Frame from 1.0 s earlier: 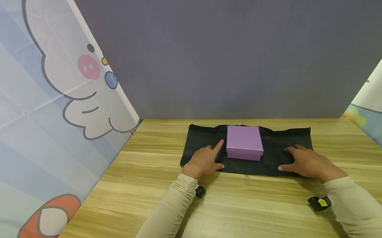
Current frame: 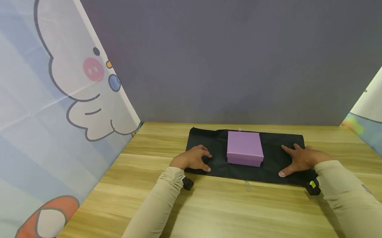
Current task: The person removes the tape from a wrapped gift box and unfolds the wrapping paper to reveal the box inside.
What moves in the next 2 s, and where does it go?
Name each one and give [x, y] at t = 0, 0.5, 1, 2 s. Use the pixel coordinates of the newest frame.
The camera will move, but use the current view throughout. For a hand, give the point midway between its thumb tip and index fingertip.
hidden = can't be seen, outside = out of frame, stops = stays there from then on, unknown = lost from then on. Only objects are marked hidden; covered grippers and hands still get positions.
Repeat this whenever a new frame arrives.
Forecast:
left hand: [212, 167] [207, 160] [203, 156] [200, 156]

